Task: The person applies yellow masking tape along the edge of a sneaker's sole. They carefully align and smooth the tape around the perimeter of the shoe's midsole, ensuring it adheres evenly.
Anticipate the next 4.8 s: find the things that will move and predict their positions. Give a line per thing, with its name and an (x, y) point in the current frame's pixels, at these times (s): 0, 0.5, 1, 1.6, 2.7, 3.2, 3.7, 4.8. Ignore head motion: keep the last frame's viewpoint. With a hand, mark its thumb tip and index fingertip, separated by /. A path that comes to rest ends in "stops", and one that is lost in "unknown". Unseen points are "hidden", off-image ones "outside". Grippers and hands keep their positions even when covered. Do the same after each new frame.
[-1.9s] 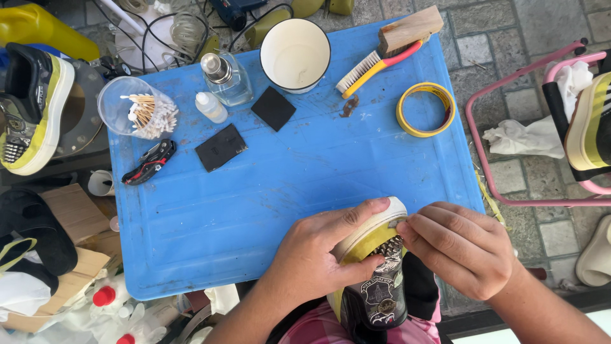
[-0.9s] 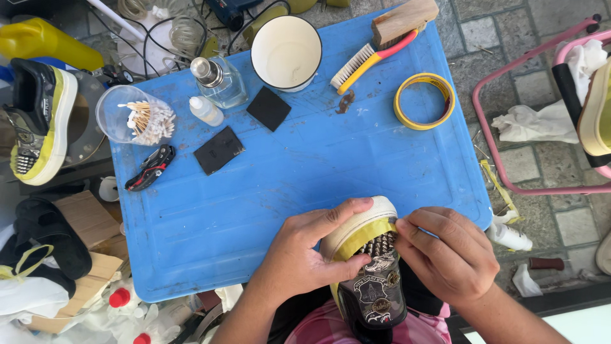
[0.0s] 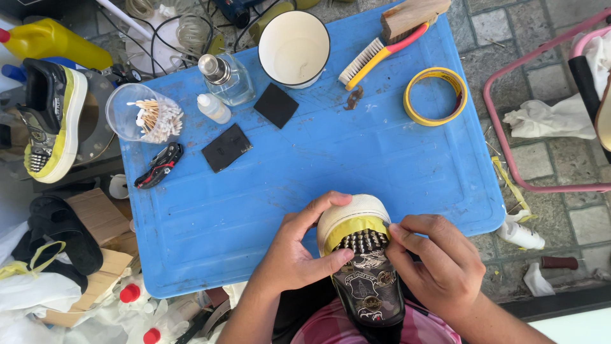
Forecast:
black studded sneaker with white sole and yellow tape: (364, 264) (354, 262) (364, 211) (351, 199) (344, 190) (350, 192) (357, 193) (368, 192)
small gray blade piece: (387, 226) (401, 226) (365, 220) (313, 212) (309, 207) (323, 205) (343, 203) (354, 217)
left hand: (349, 255)/(347, 199) (359, 241)/(334, 195) (293, 222)/(255, 185) (313, 228)/(287, 190) (315, 226)/(287, 191) (314, 228)/(287, 195) (316, 230)/(289, 196) (326, 215)/(308, 191)
right hand: (393, 231)/(397, 228) (405, 236)/(410, 222) (455, 165)/(455, 162) (328, 215)/(325, 207) (334, 221)/(313, 202) (341, 218)/(330, 202) (366, 223)/(351, 199) (368, 222)/(365, 212)

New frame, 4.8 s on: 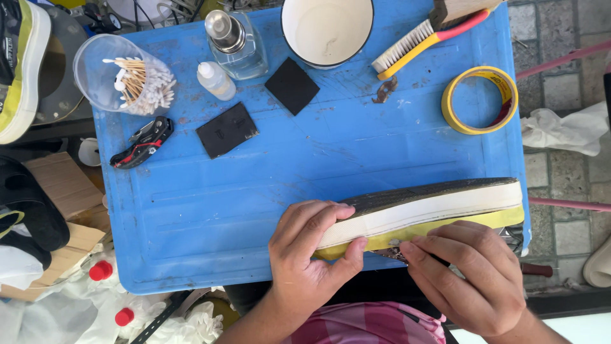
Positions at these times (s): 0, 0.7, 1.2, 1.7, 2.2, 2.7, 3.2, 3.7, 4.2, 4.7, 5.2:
small gray blade piece: (395, 243) (382, 243) (380, 241) (384, 244) (395, 239) (413, 236) (419, 244) (420, 255) hidden hidden hidden
left hand: (362, 236)/(345, 208) (360, 237)/(346, 210) (360, 238)/(347, 210) (359, 243)/(348, 215) (355, 242)/(344, 215) (355, 245)/(343, 218) (386, 251)/(375, 216) (409, 258)/(383, 216) (410, 252)/(380, 220) (409, 247)/(382, 226) (416, 243)/(387, 227)
right hand: (409, 248)/(412, 242) (403, 262)/(398, 242) (400, 262)/(395, 241) (402, 262)/(399, 248) (420, 271)/(408, 243) (440, 266)/(430, 241) (431, 257)/(435, 243) (432, 264)/(436, 255) (447, 259)/(459, 260) (445, 258)/(439, 249) (447, 258)/(432, 246)

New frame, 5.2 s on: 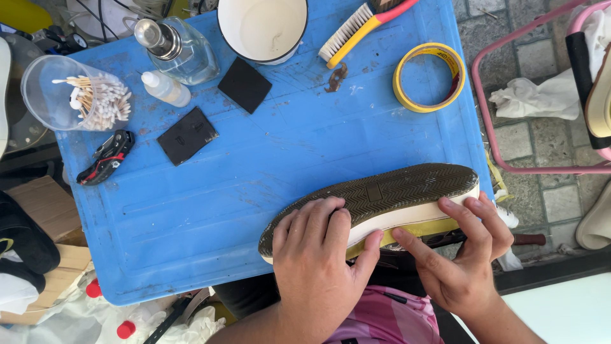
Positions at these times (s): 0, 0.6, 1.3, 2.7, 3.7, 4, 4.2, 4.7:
black studded sneaker with white sole and yellow tape: (372, 208) (370, 206) (336, 223) (301, 219) (299, 215) stops
rusty razor blade piece: (336, 77) (336, 77) (336, 77) hidden (299, 241) (305, 237) (310, 234) (321, 231)
left hand: (376, 233)/(345, 220) (383, 216)/(348, 215) (225, 161)/(221, 147) (304, 262)/(300, 236) (306, 259)/(277, 260) (307, 259)/(278, 262) (311, 260)/(278, 263) (312, 253)/(286, 251)
right hand: (416, 244)/(398, 234) (412, 233)/(393, 220) (380, 241)/(402, 195) (375, 144)/(378, 137) (343, 268)/(317, 238) (351, 267)/(323, 235) (360, 265)/(328, 232) (366, 260)/(339, 230)

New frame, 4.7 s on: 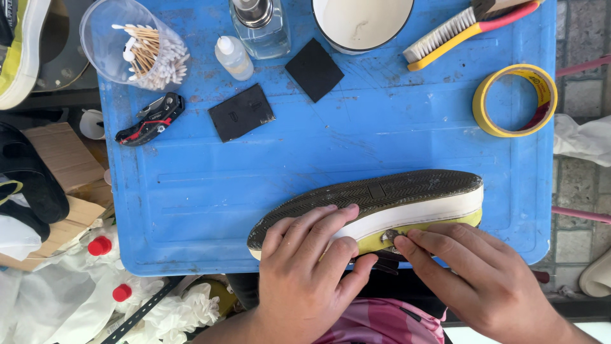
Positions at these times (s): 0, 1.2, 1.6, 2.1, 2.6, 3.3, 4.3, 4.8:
rusty razor blade piece: (390, 236) (392, 234) (398, 236) (408, 237) (405, 234) (415, 234) (422, 236) (432, 230)
left hand: (370, 256)/(346, 249) (381, 241)/(361, 241) (381, 240)/(363, 240) (386, 234)/(361, 241) (384, 233)/(362, 242) stops
right hand: (425, 273)/(405, 237) (416, 261)/(409, 231) (414, 254)/(414, 233) (430, 256)/(428, 235) (426, 259)/(418, 231) (434, 260)/(427, 235) (438, 254)/(434, 232) (450, 250)/(443, 225)

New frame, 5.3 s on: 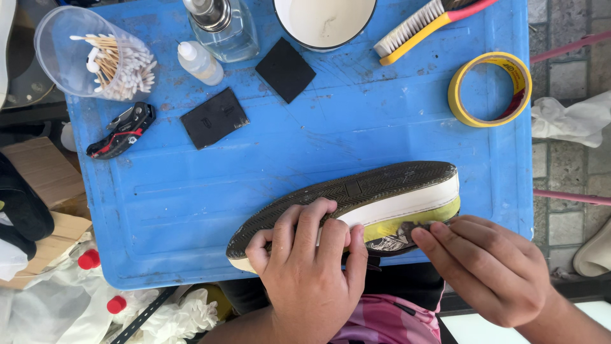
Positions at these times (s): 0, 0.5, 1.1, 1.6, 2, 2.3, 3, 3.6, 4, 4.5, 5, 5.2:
rusty razor blade piece: (407, 229) (408, 226) (391, 233) (377, 239) (366, 243) (356, 238) (365, 233) (389, 227) (417, 226) (403, 220) (401, 218) (397, 218)
left hand: (355, 229)/(341, 238) (355, 230)/(339, 236) (361, 226)/(342, 218) (349, 219)/(338, 218) (330, 239)/(340, 221) (333, 245)/(338, 223) (350, 262)/(338, 218) (350, 262)/(339, 220) (380, 254)/(379, 225) (382, 252)/(377, 216) (386, 252)/(376, 215) (388, 255)/(377, 215)
right hand: (431, 247)/(424, 226) (435, 243)/(423, 221) (401, 255)/(402, 250) (398, 260)/(400, 257) (385, 253)/(383, 236) (384, 260)/(373, 239) (410, 264)/(382, 231) (428, 251)/(412, 228) (438, 230)/(438, 224) (432, 234)/(422, 216) (422, 233)/(418, 217) (422, 241)/(414, 221)

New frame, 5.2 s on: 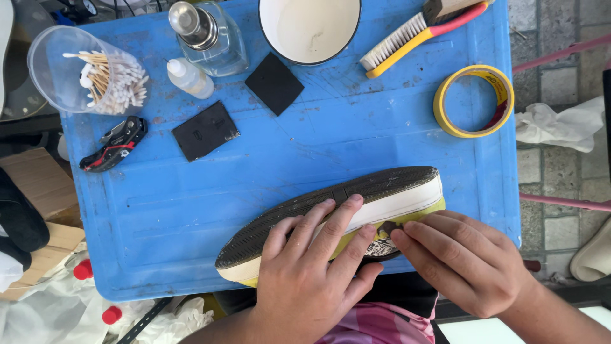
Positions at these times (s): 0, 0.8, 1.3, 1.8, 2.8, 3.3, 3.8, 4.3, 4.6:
black studded sneaker with white sole and yellow tape: (335, 224) (344, 226) (343, 222) (340, 219) (340, 219) (344, 221) stops
rusty razor blade piece: (387, 228) (429, 227) (419, 227) (410, 223) (398, 228) (421, 220) (432, 217) (429, 215) (414, 224)
left hand: (378, 265)/(367, 226) (384, 265)/(370, 231) (408, 228)/(380, 218) (393, 222)/(378, 223) (390, 215)/(378, 209) (398, 216)/(381, 203) (434, 234)/(404, 178) (417, 226)/(403, 176) (398, 222)/(401, 175)
right hand: (412, 250)/(403, 231) (441, 224)/(449, 217) (431, 225)/(441, 221) (426, 236)/(430, 219) (426, 247)/(419, 223) (440, 227)/(438, 213) (440, 216)/(453, 209) (439, 217)/(448, 204) (432, 233)/(433, 222)

